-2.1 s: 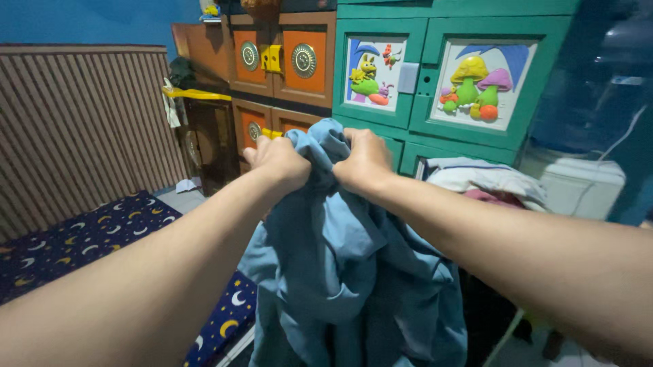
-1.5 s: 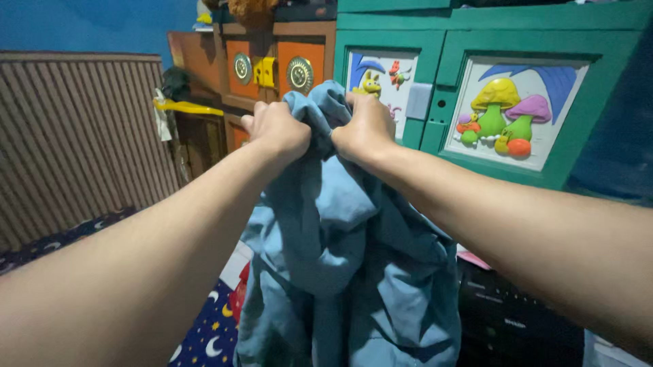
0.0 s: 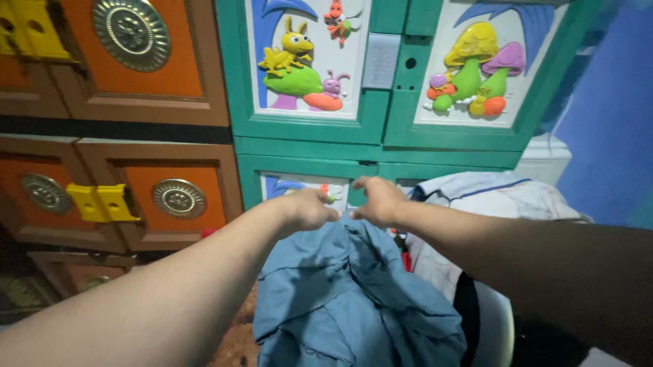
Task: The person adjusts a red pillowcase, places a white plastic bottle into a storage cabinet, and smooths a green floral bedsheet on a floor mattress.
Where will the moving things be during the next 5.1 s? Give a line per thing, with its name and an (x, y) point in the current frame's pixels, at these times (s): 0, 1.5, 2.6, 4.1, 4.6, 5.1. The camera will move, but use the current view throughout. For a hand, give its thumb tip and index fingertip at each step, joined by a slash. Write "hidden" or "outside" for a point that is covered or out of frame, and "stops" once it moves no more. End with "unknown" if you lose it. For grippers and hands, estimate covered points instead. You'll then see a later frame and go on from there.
left hand: (339, 218)/(328, 203) (489, 343)/(473, 326) outside outside outside outside
right hand: (355, 218)/(358, 187) outside/(508, 345) outside outside outside outside

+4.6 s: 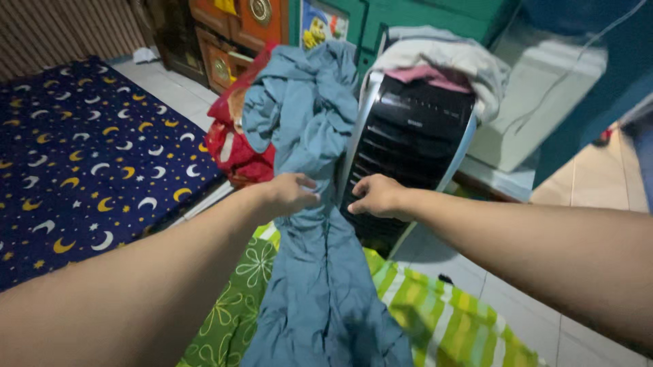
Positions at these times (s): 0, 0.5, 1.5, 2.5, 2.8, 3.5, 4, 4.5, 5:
blue-grey cloth sheet: (311, 168) (311, 168) (309, 244) (288, 208) (295, 232) (315, 264) (304, 242) (273, 191) (239, 166)
left hand: (316, 202)/(313, 190) (299, 280)/(298, 270) (309, 316)/(300, 318) (301, 188)/(309, 188) (294, 277)/(286, 269) (302, 315)/(302, 317) (292, 296)/(292, 295) (270, 219)/(267, 220) (251, 103)/(246, 107)
right hand: (350, 211)/(357, 198) (352, 285)/(359, 274) (346, 322)/(340, 323) (337, 293)/(332, 273) (340, 324)/(335, 309) (358, 338)/(362, 338) (347, 310)/(345, 311) (316, 210)/(309, 209) (288, 93)/(278, 91)

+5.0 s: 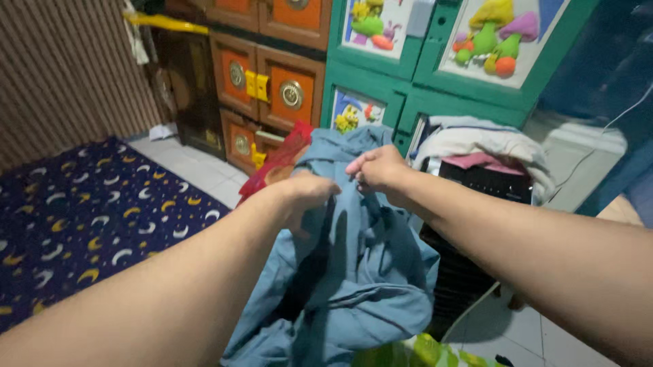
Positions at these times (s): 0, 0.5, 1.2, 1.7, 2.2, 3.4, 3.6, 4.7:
blue-grey cloth sheet: (347, 260) (339, 209) (364, 113) (363, 102) (356, 140) (343, 107) (343, 107) hidden
left hand: (340, 190)/(322, 190) (340, 132)/(326, 132) (369, 41)/(353, 42) (354, 47)/(361, 39) (343, 131)/(336, 122) (258, 131)/(243, 128) (205, 142)/(184, 138) outside
right hand: (360, 174)/(349, 173) (349, 107)/(344, 104) (365, 20)/(362, 22) (377, 26)/(375, 23) (361, 142)/(353, 138) (269, 120)/(260, 115) (223, 131)/(210, 125) outside

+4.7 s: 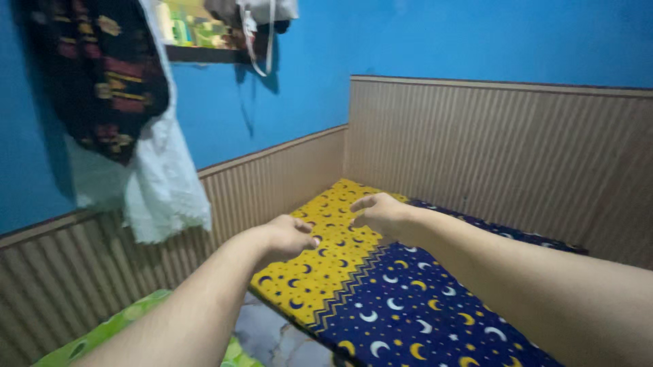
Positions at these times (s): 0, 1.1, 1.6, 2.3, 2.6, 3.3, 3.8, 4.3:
left hand: (317, 245)/(310, 232) (240, 228)/(228, 225) (247, 211)/(233, 212) (230, 190)/(217, 191) (207, 184)/(192, 185) (126, 240)/(98, 261) (155, 294)/(135, 326) (202, 334)/outside
right hand: (354, 223)/(352, 209) (270, 203)/(263, 200) (271, 189)/(260, 187) (254, 178)/(246, 179) (227, 174)/(217, 175) (124, 228)/(103, 240) (130, 275)/(109, 296) (150, 308)/(137, 330)

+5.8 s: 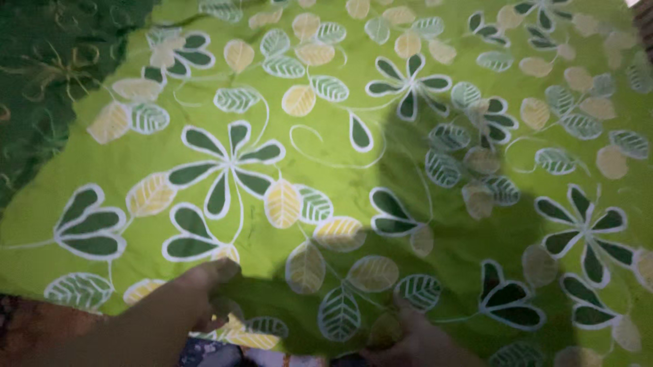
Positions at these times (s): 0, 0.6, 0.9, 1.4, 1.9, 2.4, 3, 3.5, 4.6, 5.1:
mattress with green floral sheet: (276, 71) (276, 71) (276, 71) (284, 56) (298, 95) (280, 87) (298, 108) hidden outside outside
left hand: (234, 255)/(238, 272) (215, 284)/(217, 287) (213, 257)/(220, 272) (203, 202)/(208, 216) (186, 179)/(200, 190) (154, 177)/(182, 184) outside/(1, 322) unknown
right hand: (383, 345)/(391, 306) (370, 331)/(380, 300) (385, 347)/(400, 300) (365, 294)/(384, 245) (373, 255)/(403, 211) (400, 254)/(448, 204) outside unknown

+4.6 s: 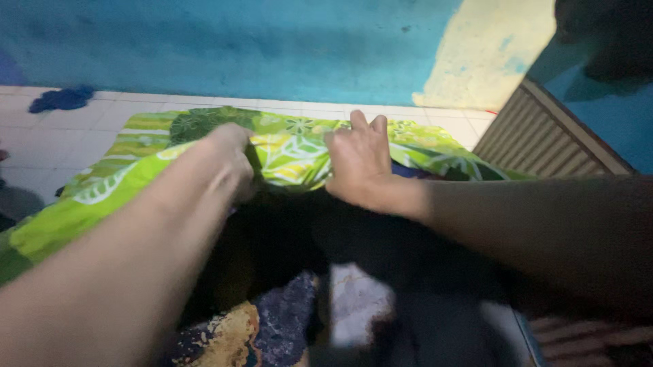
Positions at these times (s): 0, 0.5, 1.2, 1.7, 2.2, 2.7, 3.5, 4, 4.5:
mattress with green floral sheet: (286, 148) (245, 175) (254, 166) (258, 176) (270, 159) (266, 151) (273, 136) stops
left hand: (264, 134)/(295, 144) (243, 245)/(213, 241) (199, 234)/(191, 199) (207, 254)/(212, 234) (207, 232)/(208, 205) (182, 230)/(185, 204) (224, 220)/(212, 198) (221, 214)/(210, 193) (232, 221)/(211, 192)
right hand: (344, 168)/(337, 152) (341, 177)/(335, 169) (343, 198)/(354, 189) (360, 242)/(372, 230) (364, 219)/(378, 210) (362, 230)/(368, 210) (401, 216)/(415, 206) (408, 213)/(419, 204) (422, 215)/(422, 206)

